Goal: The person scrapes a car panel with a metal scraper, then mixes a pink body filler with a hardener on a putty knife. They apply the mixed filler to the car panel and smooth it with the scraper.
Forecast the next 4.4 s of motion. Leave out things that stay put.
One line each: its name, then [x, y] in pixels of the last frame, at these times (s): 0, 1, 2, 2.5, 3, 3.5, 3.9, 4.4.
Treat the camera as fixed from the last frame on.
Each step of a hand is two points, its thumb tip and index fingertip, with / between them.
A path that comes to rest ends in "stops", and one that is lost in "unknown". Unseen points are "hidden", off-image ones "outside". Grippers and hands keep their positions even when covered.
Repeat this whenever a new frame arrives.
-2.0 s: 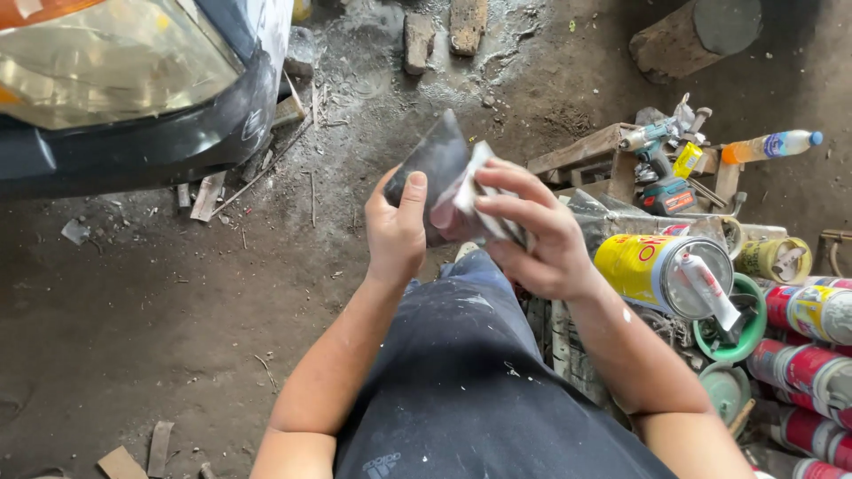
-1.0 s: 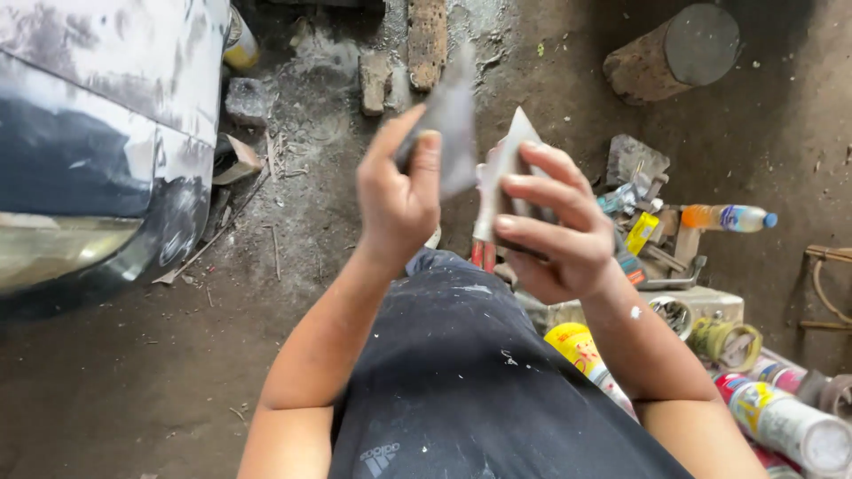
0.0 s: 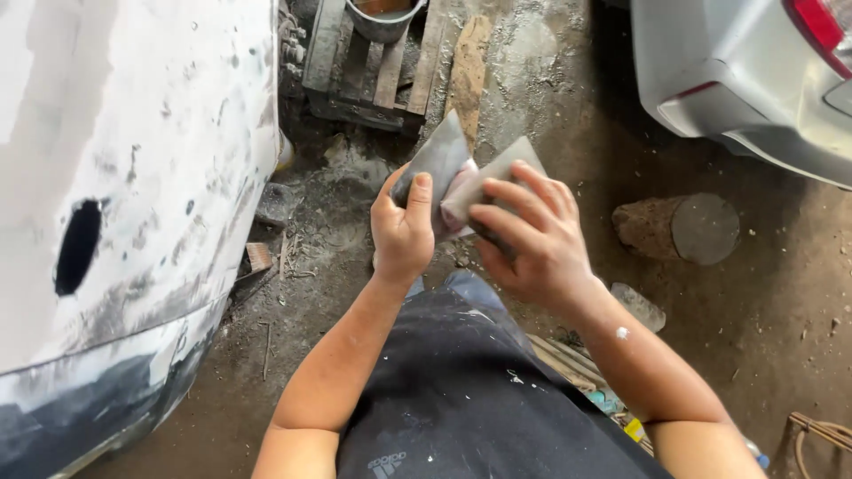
metal putty scraper with a mound of pink filler: [438, 170] [420, 35] [378, 78] [377, 94] [392, 105] [382, 79] [396, 109] [359, 86]
plain metal putty scraper: [495, 190] outside [454, 63] [436, 79] [435, 89] [427, 84] [440, 88] [433, 101]
left hand: [419, 173]/[434, 164] [413, 48]/[413, 29] [357, 88]/[369, 85] [361, 105]/[365, 92] [359, 111]/[369, 103] [383, 102]/[370, 73] [365, 113]/[362, 101] [352, 108]/[357, 94]
right hand: [482, 239]/[478, 210] [473, 66]/[448, 21] [471, 124]/[438, 101] [454, 138]/[425, 118] [474, 119]/[441, 90] [446, 137]/[411, 121] [486, 147]/[455, 117] [450, 162]/[416, 147]

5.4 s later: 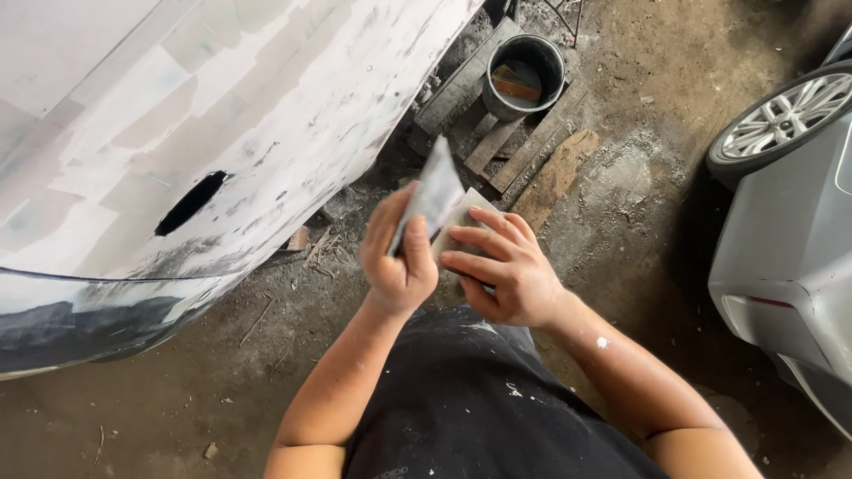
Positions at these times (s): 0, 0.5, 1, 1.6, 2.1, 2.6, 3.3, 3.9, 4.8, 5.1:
metal putty scraper with a mound of pink filler: [429, 196] [423, 207] [427, 170] [465, 178] [530, 187] [537, 156] [551, 143] [579, 192] [549, 160] [556, 163]
plain metal putty scraper: [470, 233] [502, 212] [494, 199] [522, 197] [588, 179] [576, 216] [587, 210] [635, 193] [615, 193] [598, 202]
left hand: [414, 210]/[418, 183] [389, 195]/[404, 187] [411, 178]/[420, 166] [447, 170]/[461, 169] [514, 192]/[524, 177] [518, 159]/[525, 140] [537, 149]/[544, 134] [559, 192]/[570, 182] [528, 149]/[538, 146] [538, 165]/[545, 156]
right hand: [470, 279]/[445, 258] [501, 247]/[485, 225] [482, 249]/[462, 225] [525, 244]/[517, 197] [565, 230]/[571, 186] [560, 268]/[552, 238] [565, 254]/[564, 226] [604, 234]/[623, 195] [586, 238]/[590, 202] [570, 249]/[565, 211]

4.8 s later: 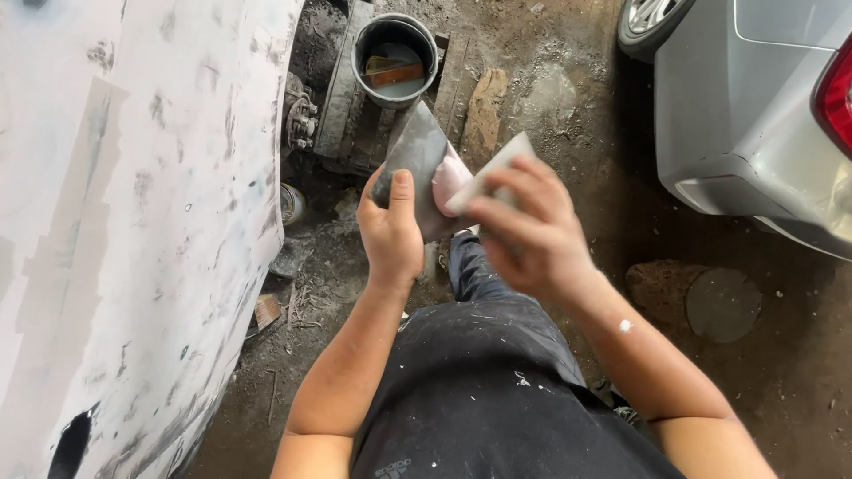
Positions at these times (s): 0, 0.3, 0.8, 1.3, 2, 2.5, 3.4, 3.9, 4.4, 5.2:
metal putty scraper with a mound of pink filler: [425, 170] [434, 169] [446, 191] [467, 183] [436, 179] [447, 188] [402, 168] [402, 182] [397, 210] [327, 217]
plain metal putty scraper: [495, 184] [488, 195] [497, 211] [497, 197] [522, 198] [491, 211] [471, 220] [515, 186] [456, 232] [416, 239]
left hand: [397, 172]/[409, 159] [416, 182]/[421, 164] [415, 180]/[429, 165] [461, 202]/[461, 176] [401, 169]/[419, 161] [421, 185]/[427, 167] [398, 190]/[392, 158] [365, 175]/[382, 163] [358, 206]/[373, 192] [329, 237]/[320, 209]
right hand: [492, 237]/[474, 207] [484, 250]/[460, 221] [507, 256]/[494, 214] [494, 253]/[471, 220] [530, 231]/[511, 203] [507, 271]/[489, 239] [488, 269]/[458, 255] [520, 223]/[508, 183] [477, 258]/[446, 219] [437, 286]/[401, 272]

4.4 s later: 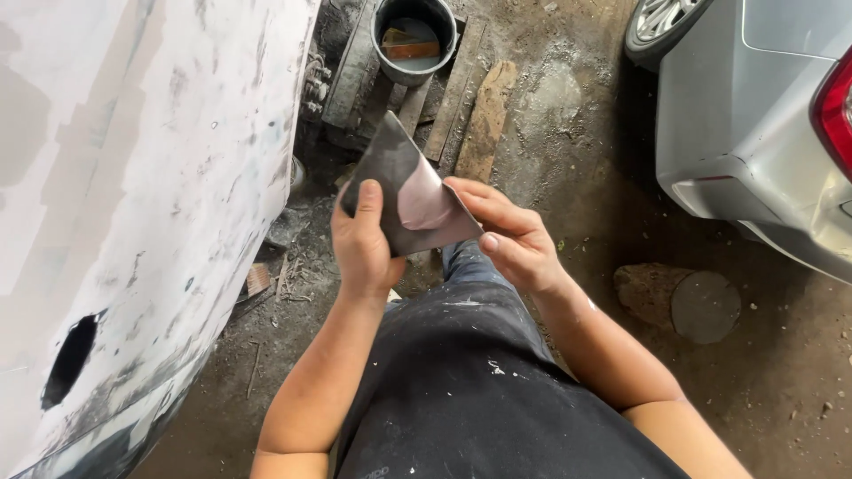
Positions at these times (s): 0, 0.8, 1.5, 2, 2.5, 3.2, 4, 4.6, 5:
metal putty scraper with a mound of pink filler: [407, 190] [342, 186] [346, 181] [373, 211] [401, 161] [377, 122] [377, 153] [402, 181] [388, 155]
plain metal putty scraper: [467, 213] [427, 218] [413, 215] [429, 242] [431, 167] [398, 121] [403, 154] [393, 136] [354, 132]
left hand: [370, 182]/[385, 171] [342, 206]/[336, 178] [330, 203]/[324, 176] [334, 208]/[350, 190] [399, 181]/[392, 153] [357, 118]/[366, 111] [355, 153]/[362, 145] [379, 169]/[392, 164] [365, 162]/[373, 152]
right hand: [486, 240]/[458, 199] [442, 268]/[410, 249] [424, 263]/[389, 249] [450, 279]/[427, 241] [444, 216]/[413, 191] [412, 142]/[398, 116] [418, 159]/[400, 141] [424, 135]/[405, 122] [394, 188]/[390, 173]

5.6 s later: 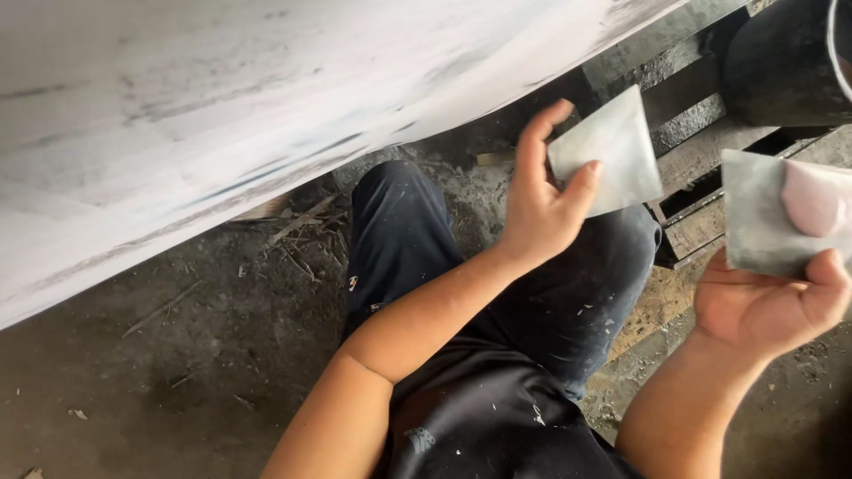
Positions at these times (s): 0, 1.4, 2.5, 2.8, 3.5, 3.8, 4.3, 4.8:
metal putty scraper with a mound of pink filler: [791, 216] [591, 162] [518, 182] [502, 183] [494, 189] [515, 173] [560, 126] [475, 142]
plain metal putty scraper: [607, 156] [675, 197] [727, 69] outside outside [721, 113] [693, 163] [669, 116]
left hand: [594, 163]/[569, 113] [564, 132]/[579, 127] [496, 152]/[512, 149] [477, 159]/[489, 155] [461, 166]/[478, 165] [478, 152]/[501, 147] [517, 108]/[533, 85] [415, 161]/[428, 88]
right hand: [834, 252]/[825, 189] [642, 239]/[656, 199] [641, 137]/[634, 113] [615, 65]/[578, 31] [652, 47]/[613, 36] [681, 183]/[726, 105] [657, 210]/[684, 161] [589, 168]/[589, 145]

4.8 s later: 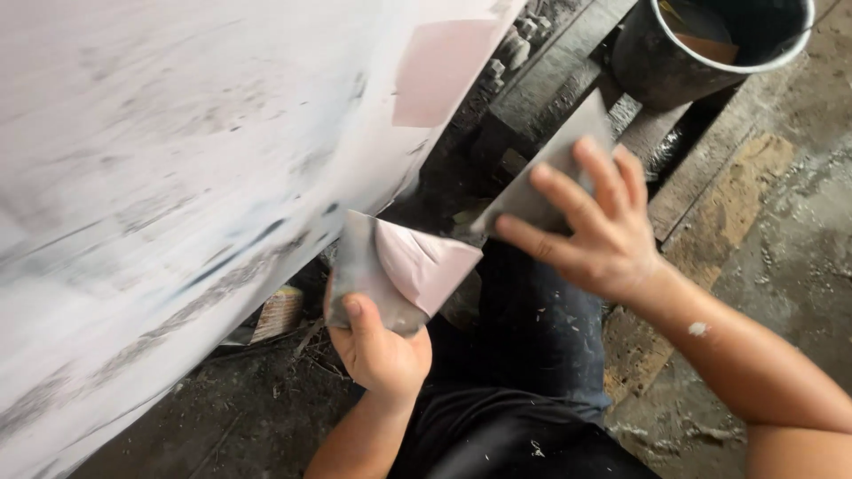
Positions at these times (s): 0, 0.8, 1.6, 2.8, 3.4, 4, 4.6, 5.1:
metal putty scraper with a mound of pink filler: [397, 270] [425, 281] [439, 282] [392, 312] [403, 316] [454, 246] [390, 269] [419, 282]
plain metal putty scraper: [552, 176] [463, 66] [483, 76] [511, 140] [486, 98] [527, 216] [532, 204] [513, 4]
left hand: [350, 309]/[345, 244] [380, 285]/[401, 262] [397, 282]/[418, 263] [344, 332]/[374, 301] [355, 323]/[381, 276] [408, 251]/[426, 216] [361, 305]/[370, 244] [377, 290]/[382, 249]
right hand: [516, 234]/[499, 224] [457, 154]/[404, 156] [476, 142]/[431, 157] [471, 259]/[449, 201] [459, 174]/[424, 164] [539, 280]/[514, 238] [513, 272]/[494, 243] [513, 101]/[474, 64]

